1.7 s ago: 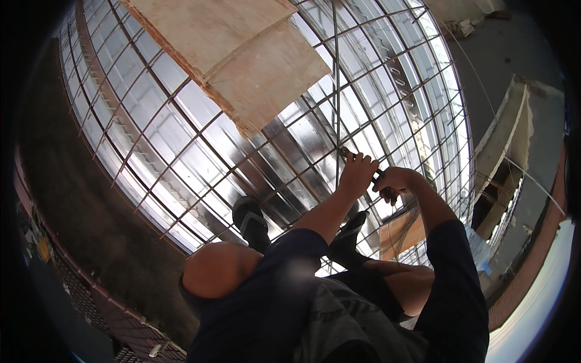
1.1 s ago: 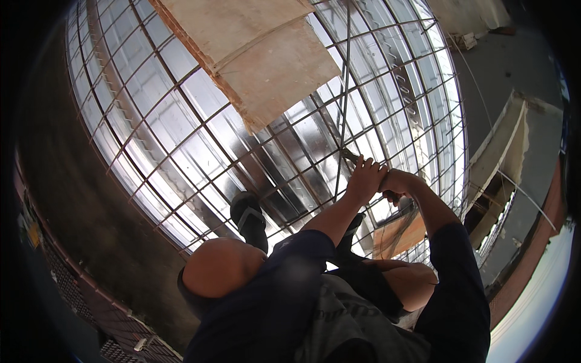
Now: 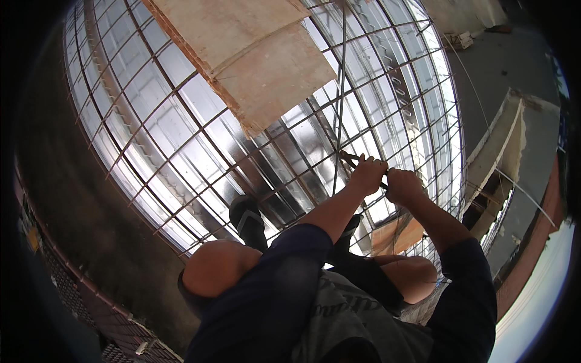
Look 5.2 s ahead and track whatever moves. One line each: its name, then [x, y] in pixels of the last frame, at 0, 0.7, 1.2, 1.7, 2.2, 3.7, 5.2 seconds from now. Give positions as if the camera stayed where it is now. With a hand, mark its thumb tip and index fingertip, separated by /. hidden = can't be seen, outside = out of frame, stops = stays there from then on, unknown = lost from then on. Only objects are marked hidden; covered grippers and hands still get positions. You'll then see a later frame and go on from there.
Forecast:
black-handled pincers: [365, 167] [363, 176] [359, 163] [382, 164] [349, 153] [261, 87] [261, 85]
thin tie wire: hidden hidden hidden hidden [403, 166] [365, 190] [398, 140]
left hand: [378, 178]/[382, 169] [369, 184]/[381, 170] [364, 167]/[368, 162] [377, 178]/[373, 174] [357, 163]/[353, 156] [266, 81]/[262, 77] [370, 129]/[364, 138]
right hand: [391, 191]/[394, 181] [381, 194]/[378, 201] [438, 191]/[434, 195] [402, 184]/[417, 155] [414, 170]/[415, 168] [382, 193]/[379, 188] [432, 154]/[443, 139]

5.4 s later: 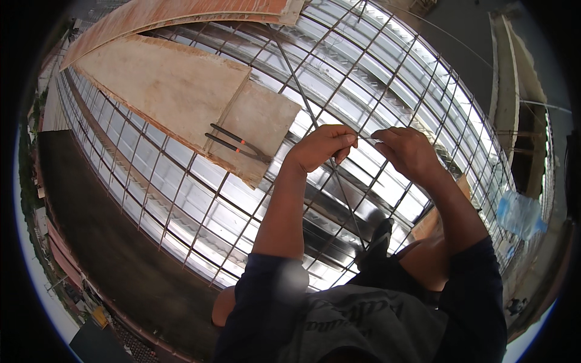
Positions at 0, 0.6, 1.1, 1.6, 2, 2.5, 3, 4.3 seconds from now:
thin tie wire: [365, 138] [374, 137] [437, 160] [393, 117] [361, 92] [325, 74] [327, 82] [292, 88]
left hand: [352, 138]/[355, 148] [350, 132]/[347, 133] [284, 148]/[279, 131] [291, 143]/[282, 130] [287, 151]/[278, 132] [289, 154]/[274, 137] [279, 159]/[273, 141] [280, 90]/[277, 84]
right hand: [381, 150]/[378, 134] [402, 149]/[395, 144] [454, 170]/[451, 167] [495, 170]/[487, 161] [378, 91]/[373, 91] [339, 71]/[332, 73] [339, 75]/[334, 78] [310, 86]/[304, 87]

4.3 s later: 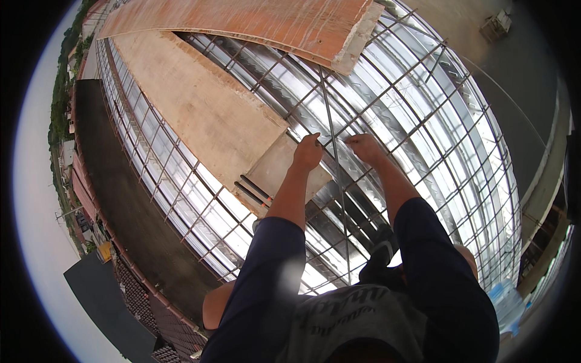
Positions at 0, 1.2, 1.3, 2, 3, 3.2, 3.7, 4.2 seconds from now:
left hand: [318, 145]/[318, 133] [326, 140]/[325, 139] [326, 140]/[326, 139] [326, 138]/[324, 136] [325, 141]/[325, 133] [325, 147]/[327, 136] [329, 154]/[331, 136] [331, 154]/[334, 139]
right hand: [352, 145]/[346, 143] [341, 143]/[339, 148] [340, 143]/[339, 149] [340, 146]/[338, 151] [340, 144]/[341, 147] [341, 144]/[341, 148] [345, 146]/[349, 147] [347, 130]/[348, 132]

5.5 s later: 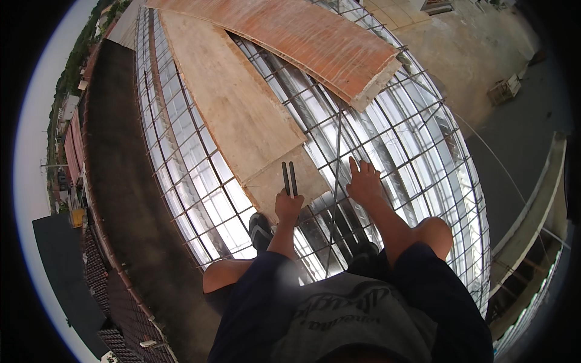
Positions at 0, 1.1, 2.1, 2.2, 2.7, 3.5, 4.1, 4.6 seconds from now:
black-handled pincers: [291, 193] [377, 172] [364, 160] [365, 160] [361, 160] [348, 183] [362, 166] [360, 160]
left hand: [299, 198]/[291, 195] [351, 181]/[350, 185] [357, 174]/[359, 174] [358, 174]/[360, 175] [355, 174]/[359, 174] [341, 179]/[333, 165] [363, 171]/[365, 168] [365, 171]/[364, 164]
right hand: [349, 185]/[353, 159] [381, 180]/[377, 176] [372, 167]/[369, 161] [370, 167]/[371, 161] [368, 166]/[369, 161] [346, 196]/[353, 198] [368, 180]/[375, 169] [368, 173]/[374, 165]

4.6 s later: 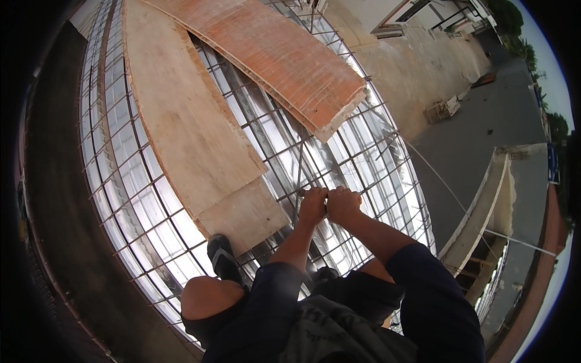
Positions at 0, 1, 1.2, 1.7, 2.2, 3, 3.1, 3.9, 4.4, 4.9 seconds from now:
black-handled pincers: [327, 195] [323, 195] [319, 200] [323, 199] [323, 202] [311, 214] [302, 210] [209, 178] [206, 177] [132, 195]
reddish-orange plywood board: [268, 50] [268, 50] [268, 50] [268, 50] [268, 50] [268, 50] [268, 50] [271, 53] [239, 59] [183, 106]
left hand: [326, 203]/[325, 196] [329, 202]/[329, 195] [326, 210]/[319, 195] [327, 205]/[325, 196] [330, 212]/[322, 194] [313, 202]/[311, 207] [310, 202]/[305, 203] [220, 181]/[193, 165] [211, 180]/[194, 165] [133, 185]/[132, 182]
right hand: [332, 207]/[339, 198] [332, 209]/[333, 203] [327, 211]/[330, 208] [318, 224]/[332, 203] [328, 211]/[337, 214] [322, 228]/[317, 233] [312, 240]/[316, 238] [333, 113]/[328, 122] [301, 144]/[300, 145] [217, 227]/[220, 233]

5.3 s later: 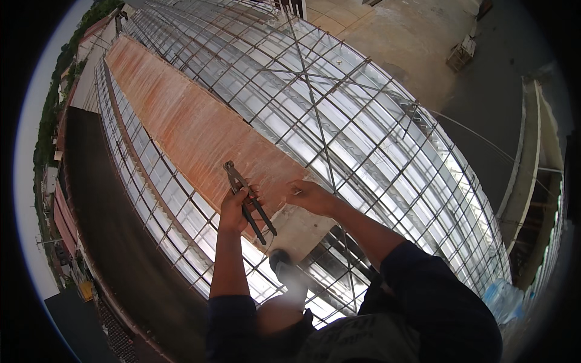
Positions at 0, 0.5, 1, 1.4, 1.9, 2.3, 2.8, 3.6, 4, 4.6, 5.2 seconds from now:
black-handled pincers: [247, 201] [362, 250] outside hidden hidden hidden hidden hidden hidden hidden hidden
thin tie wire: [263, 276] [383, 280] [482, 346] hidden hidden hidden hidden hidden hidden hidden hidden
left hand: [244, 191]/[247, 181] [364, 247]/[349, 216] outside unknown
right hand: [285, 199]/[289, 189] [403, 279]/[379, 276] [470, 359]/[452, 362] unknown

